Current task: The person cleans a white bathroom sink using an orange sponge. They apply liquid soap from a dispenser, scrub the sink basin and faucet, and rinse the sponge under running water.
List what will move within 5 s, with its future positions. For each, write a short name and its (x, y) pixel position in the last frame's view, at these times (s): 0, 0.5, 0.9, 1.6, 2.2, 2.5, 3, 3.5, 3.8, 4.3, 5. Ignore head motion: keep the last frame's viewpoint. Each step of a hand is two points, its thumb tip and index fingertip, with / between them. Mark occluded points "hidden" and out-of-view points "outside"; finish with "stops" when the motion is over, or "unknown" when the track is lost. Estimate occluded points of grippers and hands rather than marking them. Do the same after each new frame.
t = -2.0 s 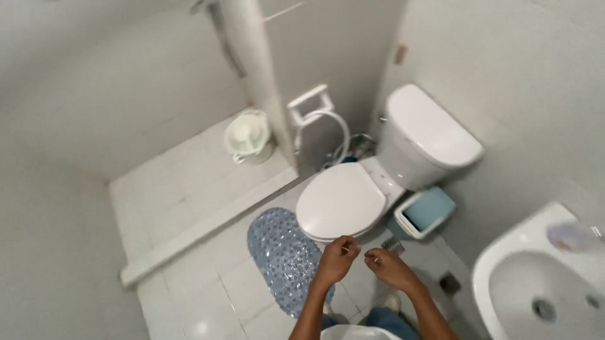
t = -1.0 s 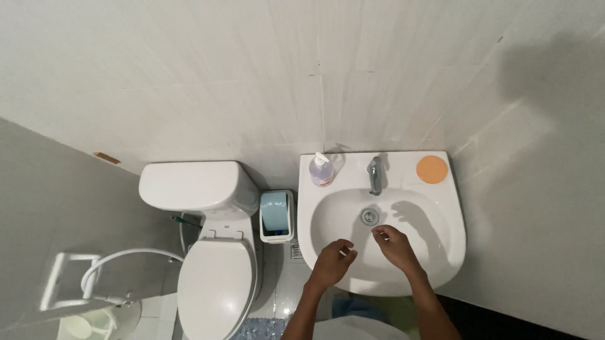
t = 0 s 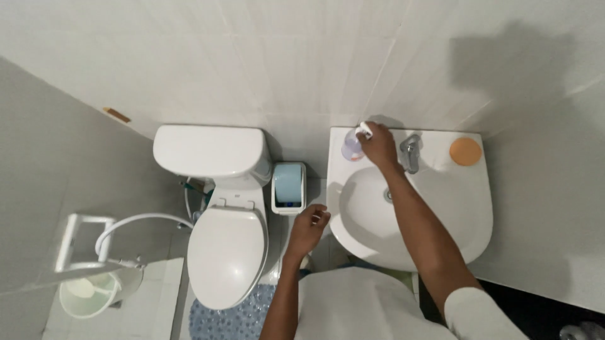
clear soap pump bottle: (354, 144) (330, 179) (345, 201) (379, 201) (400, 200) (391, 214) (362, 218) (357, 218) (355, 216) (354, 198) (350, 191)
round orange sponge: (465, 151) (465, 151) (465, 151) (470, 152) (456, 163) (411, 196) (382, 180) (372, 171) (368, 165) (373, 145) (369, 141)
left hand: (328, 212)/(325, 208) (345, 213)/(320, 169) (361, 207)/(337, 163) (395, 194)/(384, 148) (418, 190)/(399, 151) (413, 201)/(405, 156) (384, 208)/(378, 166) (375, 204)/(366, 164) (369, 195)/(358, 156) (363, 180)/(343, 146) (356, 171)/(332, 141)
right hand: (358, 133)/(364, 124) (345, 176)/(341, 170) (350, 179)/(352, 172) (448, 161)/(457, 150) (456, 166)/(453, 167) (413, 186)/(398, 185) (373, 162)/(366, 169) (359, 156)/(358, 163) (362, 150)/(348, 152) (357, 164)/(364, 141) (352, 154)/(355, 139)

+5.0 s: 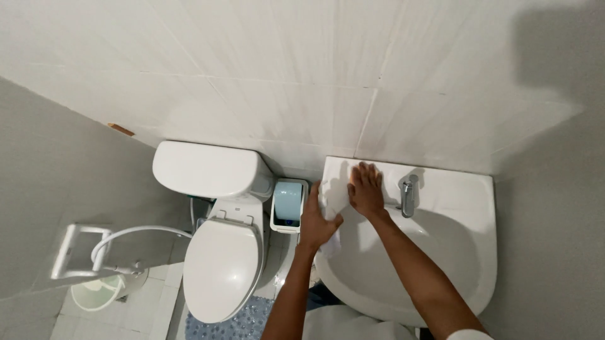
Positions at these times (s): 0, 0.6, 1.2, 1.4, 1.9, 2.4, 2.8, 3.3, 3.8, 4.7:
clear soap pump bottle: (330, 234) (319, 263) (326, 272) (321, 283) (305, 249) (320, 275) (330, 316) outside hidden hidden
round orange sponge: (363, 176) (356, 167) (328, 196) (320, 204) (323, 222) (326, 242) (328, 260) (402, 297) (430, 293) (469, 255)
left hand: (339, 214)/(317, 178) (329, 244)/(304, 209) (336, 258)/(314, 223) (333, 268)/(313, 231) (312, 235)/(265, 210) (337, 256)/(329, 217) (341, 292)/(318, 253) (358, 330)/(329, 290) outside/(374, 293) outside/(381, 292)
right hand: (347, 184)/(352, 168) (341, 174)/(341, 160) (315, 253)/(316, 230) (317, 221)/(311, 206) (311, 274)/(309, 267) (319, 245)/(331, 218) (325, 282)/(317, 255) (399, 303)/(393, 286) (423, 302)/(421, 290) (464, 262)/(467, 260)

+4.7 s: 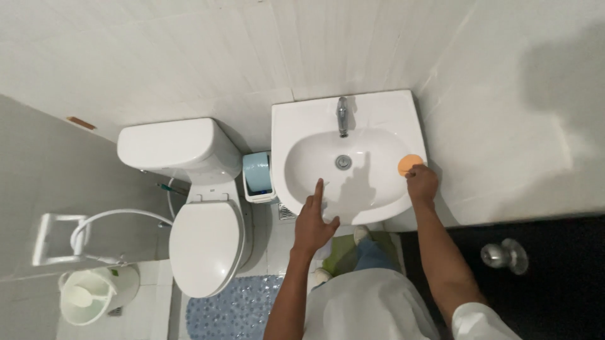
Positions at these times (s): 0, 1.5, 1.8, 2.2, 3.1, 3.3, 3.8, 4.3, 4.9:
clear soap pump bottle: hidden (353, 141) (340, 158) (330, 166) (271, 126) (281, 112) stops
round orange sponge: (410, 165) (366, 110) (371, 111) (355, 128) (405, 174) (396, 183) (373, 204) (290, 205) (288, 200)
left hand: (336, 219)/(319, 179) (363, 124)/(348, 90) (345, 138)/(317, 107) (336, 150)/(303, 121) (286, 122)/(253, 108) (296, 107)/(269, 98) (286, 122)/(247, 108) (292, 258)/(266, 253) (306, 250)/(297, 239)
right hand: (408, 172)/(410, 170) (363, 115)/(365, 103) (368, 123)/(365, 109) (356, 134)/(350, 124) (406, 180)/(402, 174) (380, 212)/(381, 211) (368, 206)/(370, 202) (288, 207)/(291, 196) (281, 208)/(292, 188)

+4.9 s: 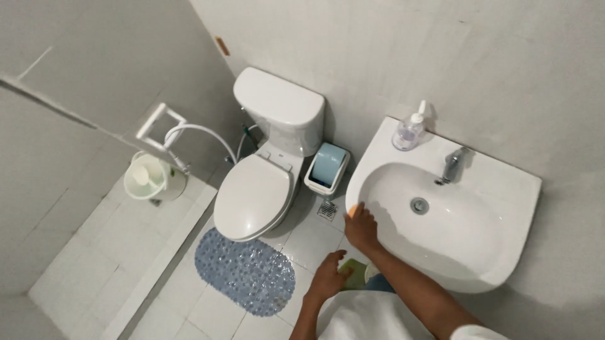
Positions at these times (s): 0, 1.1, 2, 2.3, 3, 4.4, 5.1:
round orange sponge: (354, 211) hidden (397, 240) (377, 229) (365, 199) (438, 257) (393, 177)
left hand: (351, 268)/(345, 252) (380, 261)/(367, 227) (394, 256)/(364, 207) (395, 255)/(362, 207) (396, 257)/(361, 205) (404, 232)/(366, 200) (404, 227)/(369, 195)
right hand: (344, 214)/(363, 202) (414, 258)/(418, 254) (397, 246)/(394, 237) (381, 238)/(381, 227) (360, 205)/(361, 200) (429, 261)/(437, 257) (403, 182)/(395, 171)

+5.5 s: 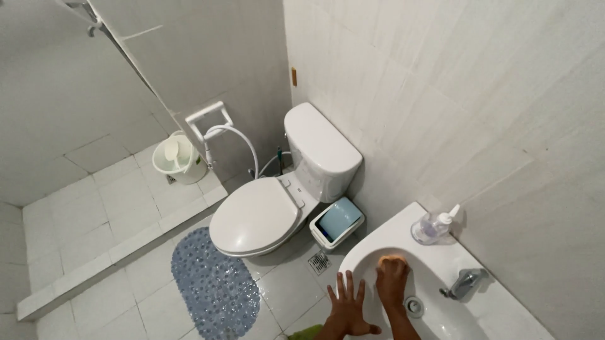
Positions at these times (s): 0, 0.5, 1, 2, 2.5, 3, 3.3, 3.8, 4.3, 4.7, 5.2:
round orange sponge: (391, 261) (453, 321) outside (365, 298) (360, 278) (358, 295) hidden hidden hidden hidden hidden
left hand: (381, 334)/(364, 281) (380, 331)/(362, 280) outside/(359, 287) outside/(362, 290) outside/(351, 281) outside/(350, 283) outside/(349, 283) outside/(349, 285) outside/(350, 285) (350, 335)/(349, 280) (353, 335)/(349, 277)
right hand: (379, 267)/(383, 261) (432, 313)/(433, 306) outside (366, 298)/(363, 290) (355, 281)/(357, 273) (348, 307)/(349, 294) (353, 317)/(349, 319) outside outside (346, 320)/(348, 305) (350, 326)/(349, 304)

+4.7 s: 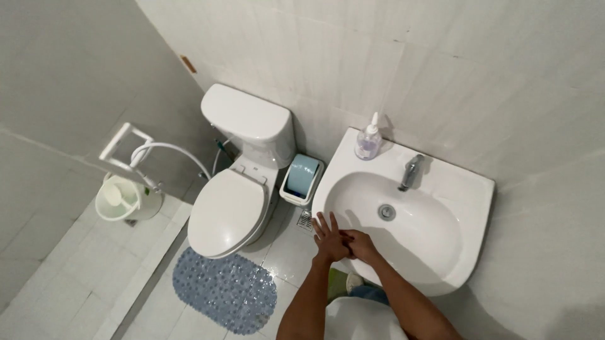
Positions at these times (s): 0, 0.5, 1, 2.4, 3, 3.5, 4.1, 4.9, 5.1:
round orange sponge: hidden hidden hidden hidden hidden hidden (413, 217) (416, 169) (412, 165)
right hand: (343, 244)/(340, 233) (348, 247)/(340, 232) (337, 217)/(336, 210) (418, 246)/(417, 245) (421, 230)/(422, 224) (416, 226)/(414, 218) (419, 215)/(424, 208) (410, 172)/(417, 172) (403, 161)/(418, 166)

